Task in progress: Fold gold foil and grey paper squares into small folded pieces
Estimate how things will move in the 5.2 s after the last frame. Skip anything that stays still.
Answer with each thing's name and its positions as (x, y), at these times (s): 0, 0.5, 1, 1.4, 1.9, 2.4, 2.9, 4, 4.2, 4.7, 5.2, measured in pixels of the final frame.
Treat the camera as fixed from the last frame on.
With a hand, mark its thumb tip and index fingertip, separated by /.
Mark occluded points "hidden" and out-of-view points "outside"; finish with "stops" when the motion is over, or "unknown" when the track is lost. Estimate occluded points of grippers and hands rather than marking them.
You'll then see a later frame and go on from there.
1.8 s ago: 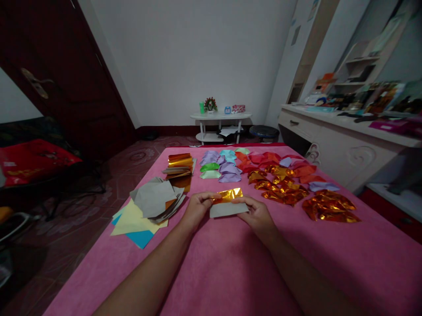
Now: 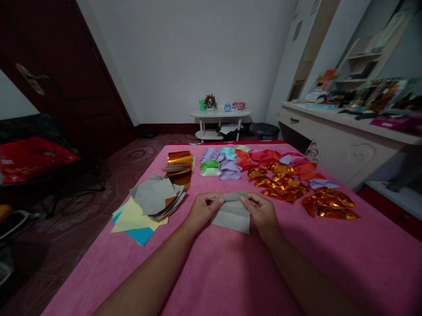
gold foil paper square with grey back: (231, 212) (235, 209) (231, 199) (228, 202) (229, 206) (228, 203) (231, 195) (226, 199) (227, 201) (229, 198) (226, 203)
left hand: (226, 200)/(227, 203) (224, 197)/(218, 180) (228, 208)/(226, 191) (224, 200)/(224, 194) (228, 209)/(226, 195) (227, 206)/(224, 201) (225, 195)/(215, 179) (224, 196)/(222, 193) (215, 188)/(224, 194) (223, 196)/(224, 196) (218, 191)/(217, 191)
right hand: (241, 198)/(239, 201) (247, 196)/(249, 185) (242, 197)/(240, 194) (233, 209)/(235, 193) (235, 207)/(234, 195) (234, 208)/(234, 202) (239, 203)/(241, 201) (240, 203)/(235, 198) (238, 202)/(235, 199) (243, 196)/(238, 196) (246, 193)/(242, 188)

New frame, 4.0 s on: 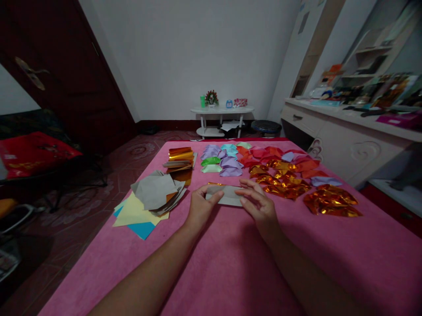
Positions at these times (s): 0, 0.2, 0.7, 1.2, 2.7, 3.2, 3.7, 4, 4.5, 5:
gold foil paper square with grey back: (227, 195) (228, 197) (230, 194) (227, 199) (226, 204) (227, 208) (225, 209) (227, 203) (227, 204) (231, 202)
left hand: (225, 192)/(223, 189) (217, 184)/(225, 190) (225, 192)/(225, 192) (219, 187)/(218, 187) (220, 202)/(223, 196) (218, 204)/(224, 205) (201, 223)/(223, 210) (216, 214)/(221, 209) (217, 204)/(218, 199) (232, 215)/(233, 213)
right hand: (242, 200)/(236, 194) (239, 198)/(236, 195) (245, 192)/(239, 193) (247, 190)/(243, 185) (236, 207)/(233, 197) (240, 207)/(234, 209) (247, 225)/(234, 209) (241, 213)/(236, 215) (244, 209)/(242, 210) (245, 209)/(240, 208)

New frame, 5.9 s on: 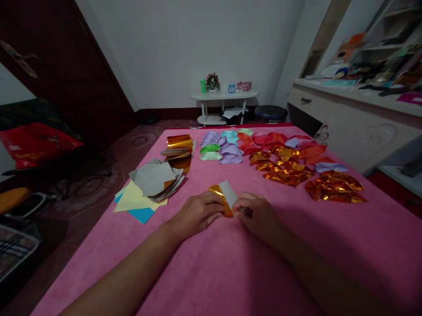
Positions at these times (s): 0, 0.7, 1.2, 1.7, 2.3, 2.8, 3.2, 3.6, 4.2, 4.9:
gold foil paper square with grey back: (225, 198) (227, 198) (229, 195) (228, 194) (227, 193) (227, 192) (232, 196) (246, 208) (234, 214) (238, 208)
left hand: (222, 214)/(229, 214) (227, 208)/(227, 209) (229, 210)/(229, 211) (227, 213)/(231, 212) (230, 214)/(236, 210) (230, 217)/(234, 214) (233, 216)/(233, 213) (231, 208)/(226, 205) (225, 201)/(221, 202) (240, 195)/(236, 193)
right hand: (240, 212)/(234, 215) (236, 215)/(235, 214) (252, 207)/(239, 205) (239, 203)/(234, 207) (235, 200)/(235, 204) (226, 188)/(227, 177) (232, 183)/(230, 183) (261, 204)/(265, 208) (255, 218)/(258, 225) (251, 214)/(240, 214)

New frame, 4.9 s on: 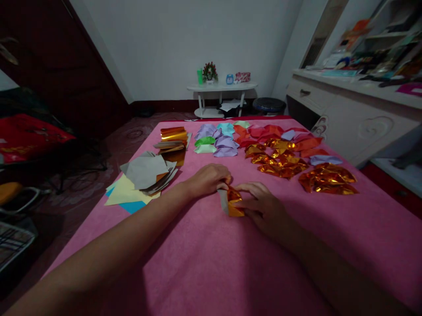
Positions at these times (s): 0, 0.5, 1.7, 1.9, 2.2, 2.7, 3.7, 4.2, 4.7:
left hand: (233, 188)/(229, 185) (214, 210)/(227, 209) (213, 216)/(230, 210) (216, 216)/(229, 210) (222, 211)/(231, 207) (227, 207)/(228, 205) (229, 201)/(228, 183) (225, 184)/(229, 183) (231, 185)/(235, 186)
right hand: (243, 206)/(233, 206) (237, 206)/(233, 211) (234, 210)/(234, 208) (236, 210)/(234, 208) (237, 211)/(234, 207) (237, 210)/(235, 207) (228, 218)/(228, 212) stops

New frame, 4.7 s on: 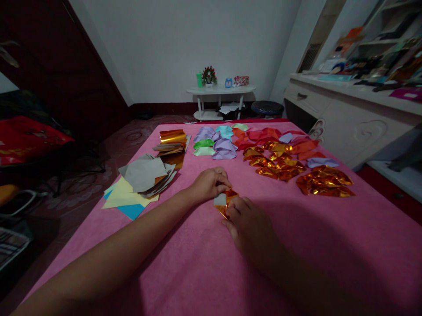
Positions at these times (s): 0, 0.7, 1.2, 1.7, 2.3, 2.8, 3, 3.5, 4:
gold foil paper square with grey back: (224, 202) (230, 203) (234, 202) (236, 197) (235, 196) (236, 196) (237, 192) (233, 189) (237, 192)
left hand: (229, 188)/(233, 189) (219, 201)/(229, 201) (225, 201)/(229, 204) (227, 203)/(229, 206) (226, 196)/(223, 198) (229, 203)/(232, 195) (229, 195)/(231, 193) (226, 187)/(227, 189) (229, 190)/(230, 191)
right hand: (226, 219)/(227, 214) (249, 209)/(241, 212) (250, 208)/(244, 207) (253, 203)/(250, 209) (250, 198)/(254, 203) (250, 202)/(248, 202) (249, 198)/(247, 199) (244, 190)/(242, 195) (236, 195)/(232, 193)

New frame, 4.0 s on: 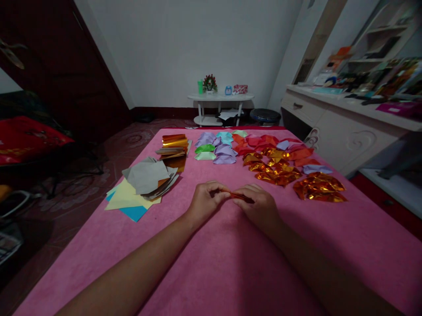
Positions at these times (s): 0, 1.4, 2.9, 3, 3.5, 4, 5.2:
gold foil paper square with grey back: (237, 196) (232, 196) (231, 198) (229, 199) (229, 200) (231, 198) (309, 171)
left hand: (230, 194)/(231, 194) (227, 192)/(230, 195) (224, 193)/(217, 203) (223, 193)/(218, 204) (224, 188)/(217, 204) (224, 187)/(219, 204) (232, 198)/(226, 208)
right hand: (237, 199)/(233, 197) (238, 199)/(232, 199) (239, 198)/(240, 204) (240, 199)/(239, 204) (238, 199)/(239, 207) (242, 193)/(241, 208) (314, 164)/(311, 166)

